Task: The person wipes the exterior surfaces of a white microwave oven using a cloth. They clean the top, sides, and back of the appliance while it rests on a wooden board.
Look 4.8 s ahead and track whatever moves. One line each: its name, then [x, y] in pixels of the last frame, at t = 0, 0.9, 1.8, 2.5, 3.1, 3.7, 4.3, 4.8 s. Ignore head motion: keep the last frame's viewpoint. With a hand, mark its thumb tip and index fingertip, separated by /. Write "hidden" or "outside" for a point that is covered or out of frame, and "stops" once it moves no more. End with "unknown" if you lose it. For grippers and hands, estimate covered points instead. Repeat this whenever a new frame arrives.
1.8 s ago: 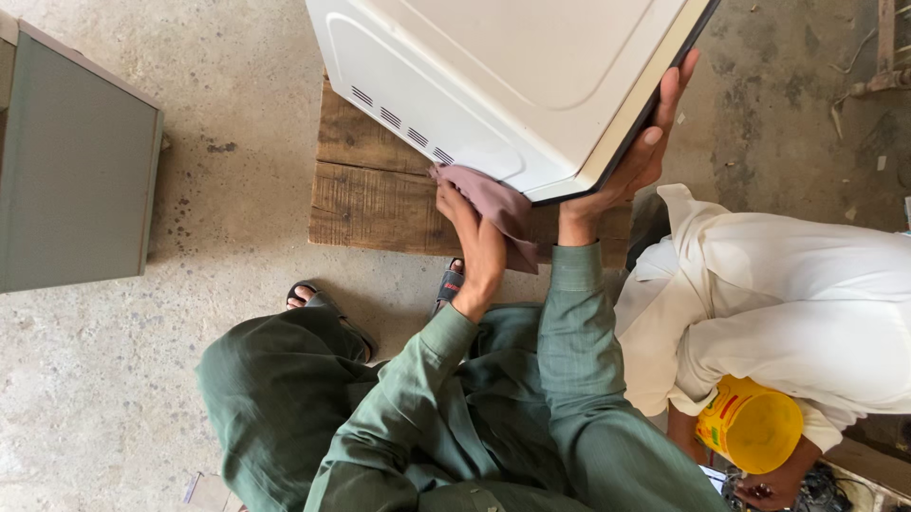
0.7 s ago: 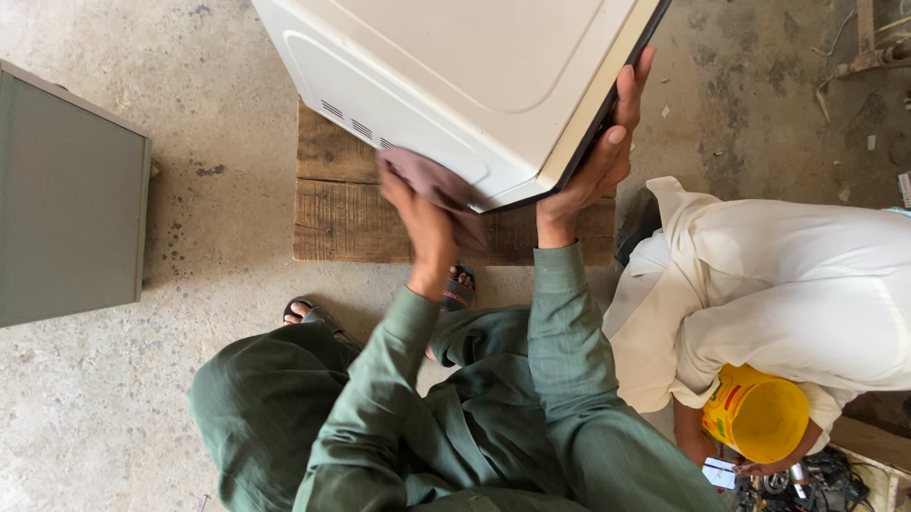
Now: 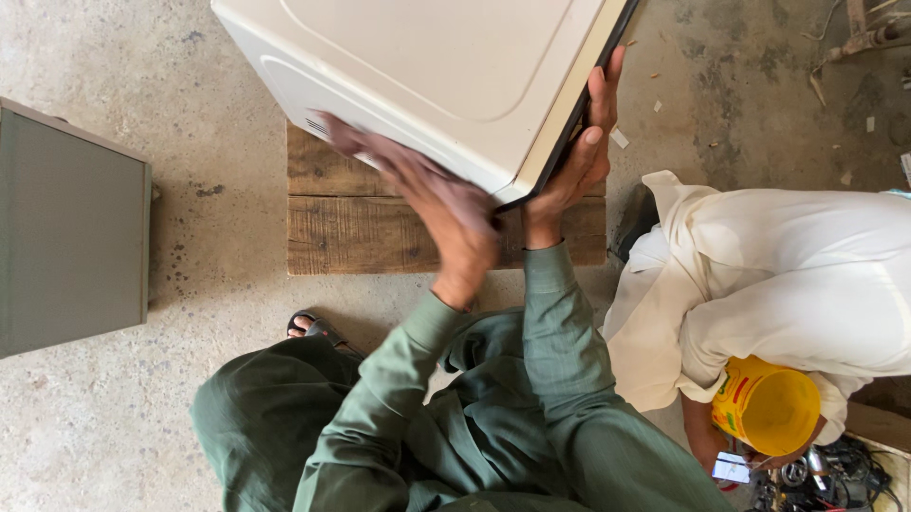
mauve cleaning cloth: [413, 168] [448, 193] [390, 117] [468, 125] [366, 85] [299, 64] [423, 222] [457, 276]
left hand: [445, 179]/[388, 140] [520, 216]/[456, 168] [432, 164]/[419, 131] [523, 191]/[519, 138] [415, 110]/[400, 97] [338, 93]/[308, 48] [435, 225]/[393, 188] [448, 234]/[463, 237]
right hand: [599, 138]/[590, 74] [595, 140]/[591, 72] [585, 142]/[579, 78] [592, 140]/[581, 75] [578, 141]/[571, 77] [579, 142]/[572, 76] [581, 148]/[578, 80] [575, 148]/[586, 90]

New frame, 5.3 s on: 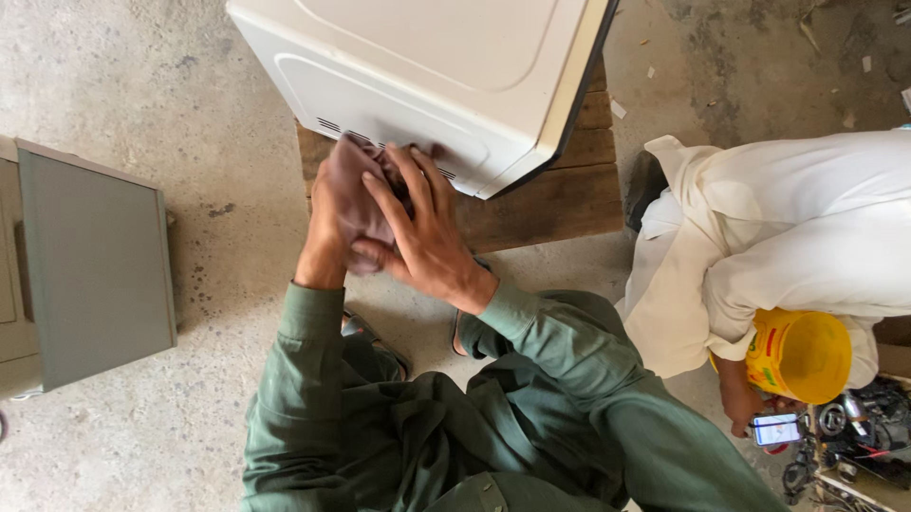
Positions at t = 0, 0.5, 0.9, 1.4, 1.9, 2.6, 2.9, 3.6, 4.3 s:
mauve cleaning cloth: [364, 192] [398, 193] [317, 149] [328, 138] [287, 86] [291, 98] [323, 145] [435, 166] [411, 113]
left hand: [363, 154]/[367, 165] [367, 191]/[376, 152] [289, 127]/[293, 122] [334, 147]/[316, 132] [315, 120]/[289, 91] [323, 132]/[297, 104] [332, 148]/[312, 125] [460, 201]/[460, 190] [459, 176]/[456, 131]
right hand: [359, 246]/[373, 180] [405, 210]/[410, 203] [393, 214]/[393, 190] [396, 203]/[389, 187] [400, 200]/[392, 188] [397, 200]/[392, 187] [396, 202]/[389, 187] [383, 220]/[391, 182] [392, 219]/[389, 206]

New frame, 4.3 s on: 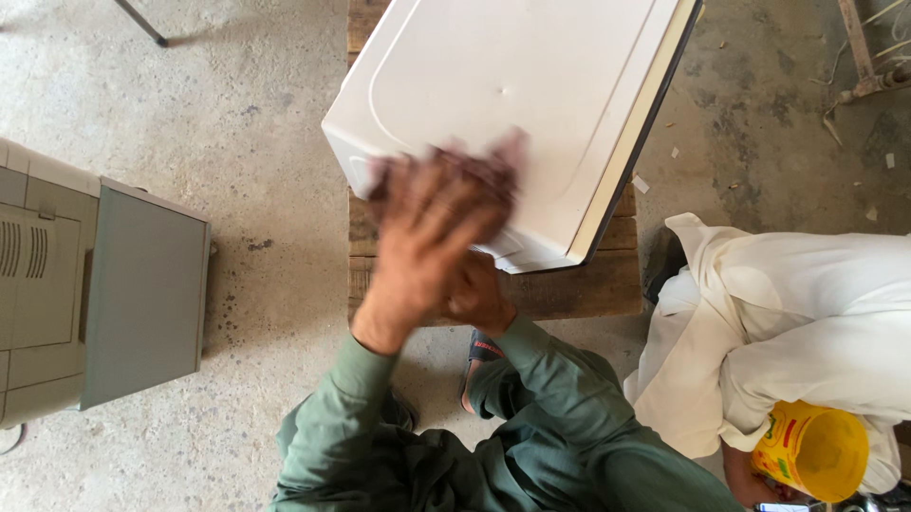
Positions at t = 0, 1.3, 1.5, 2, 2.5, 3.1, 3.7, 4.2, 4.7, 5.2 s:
mauve cleaning cloth: [455, 178] [408, 50] [497, 125] outside [533, 67] outside [552, 108] [645, 18] outside outside
left hand: [491, 234]/[493, 197] [448, 88]/[450, 50] [513, 171]/[549, 144] [518, 24]/outside [557, 126]/[588, 106] [582, 48]/[611, 22] [576, 170]/[623, 132] [667, 81]/[699, 63] outside outside
right hand: [425, 264]/[425, 252] [393, 265]/[388, 257] [382, 264]/[387, 251] [375, 263]/[376, 250] [375, 251]/[377, 242] [373, 255]/[376, 249] [375, 253]/[372, 243] [364, 259]/[369, 255] [368, 247]/[376, 249] [371, 249]/[378, 248]

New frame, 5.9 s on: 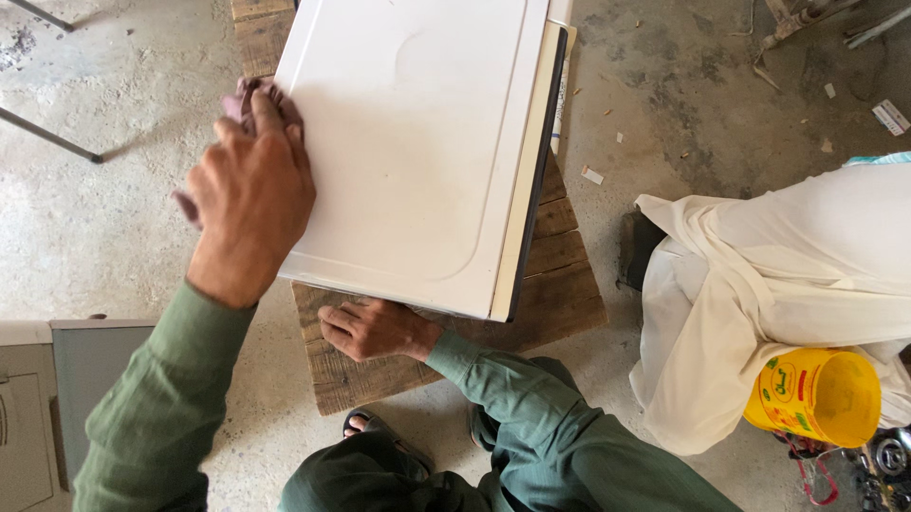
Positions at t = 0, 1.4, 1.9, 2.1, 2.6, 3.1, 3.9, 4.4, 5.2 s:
mauve cleaning cloth: [253, 121] [291, 312] [336, 317] [362, 318] [416, 295] [415, 292] [409, 316] [521, 289] [636, 250]
white microwave oven: [406, 149] [406, 149] [406, 149] [406, 149] [406, 149] [406, 149] [406, 149] [429, 177] [489, 163]
left hand: [289, 128]/[251, 93] [275, 310]/[271, 304] [315, 291]/[346, 267] [342, 303]/[366, 286] [331, 306]/[340, 298] [324, 295]/[334, 276] [302, 292]/[301, 276] [352, 275]/[271, 238] [434, 338]/[370, 307]
right hand: [329, 325]/[334, 320] [326, 365]/[322, 309] [343, 339]/[334, 314] [369, 350]/[367, 328] [377, 307]/[384, 294] [391, 309]/[403, 299] [396, 331]/[408, 324] [472, 278]/[511, 254] [605, 204]/[651, 184]

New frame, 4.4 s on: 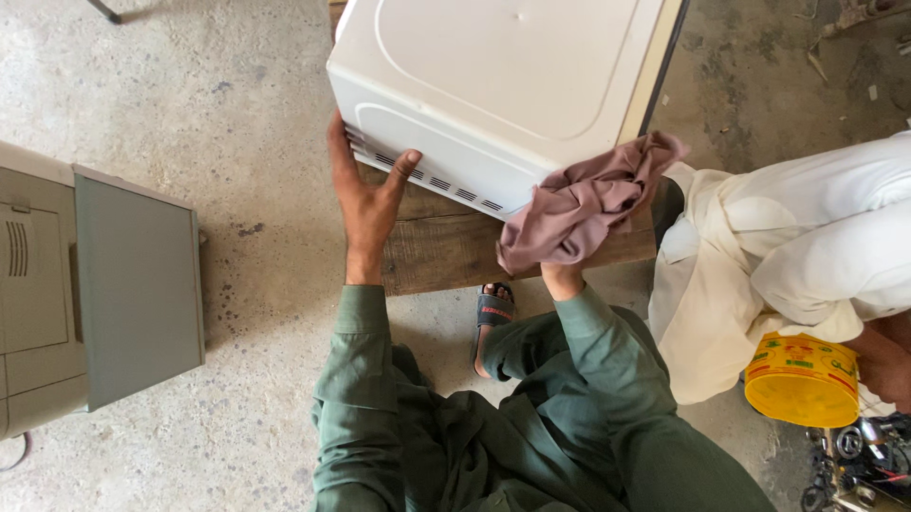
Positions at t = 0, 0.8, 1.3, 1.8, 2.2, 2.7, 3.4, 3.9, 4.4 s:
mauve cleaning cloth: [587, 203] [709, 180] [617, 201] [336, 160] [427, 142] [441, 87] [433, 18] outside hidden
white microwave oven: [501, 85] [556, 87] [580, 49] stops
left hand: [423, 156]/[346, 103] [490, 238]/[439, 190] [488, 248]/[461, 197] [322, 194]/[303, 163] [440, 200]/[424, 153] [464, 115]/[462, 71] [457, 50]/outside outside unknown
right hand: [541, 184]/[581, 168] [694, 126]/[738, 117] [620, 171]/[699, 158] [411, 257]/[404, 241] [517, 45]/[531, 27] [504, 54]/outside [502, 57]/outside [499, 60]/outside [502, 63]/[511, 4]

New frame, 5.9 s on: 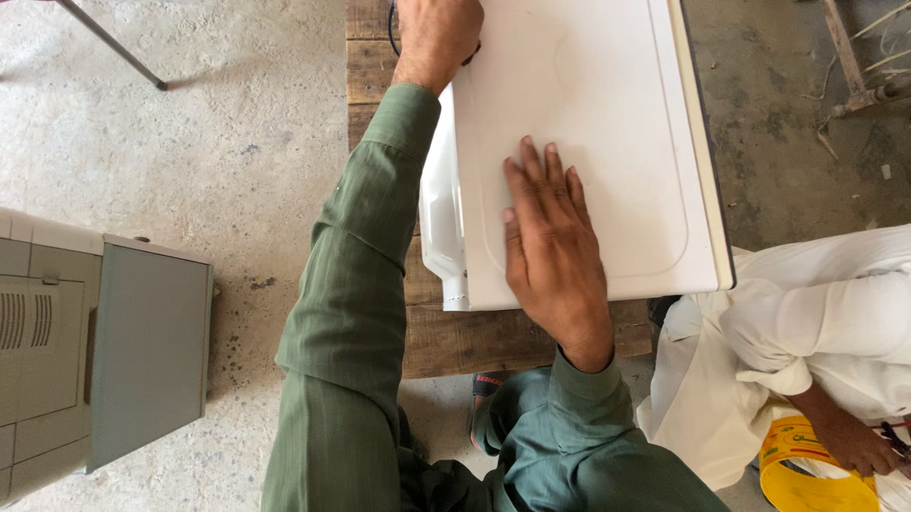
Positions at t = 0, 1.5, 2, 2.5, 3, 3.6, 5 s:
mauve cleaning cloth: hidden [465, 285] [441, 112] [441, 276] [418, 142] [469, 77] hidden
left hand: outside/[464, 7] [478, 311]/[469, 265] [434, 137]/[430, 91] [424, 271]/[421, 237] [403, 138]/[414, 115] [451, 72]/[447, 32] [454, 310]/[448, 259]

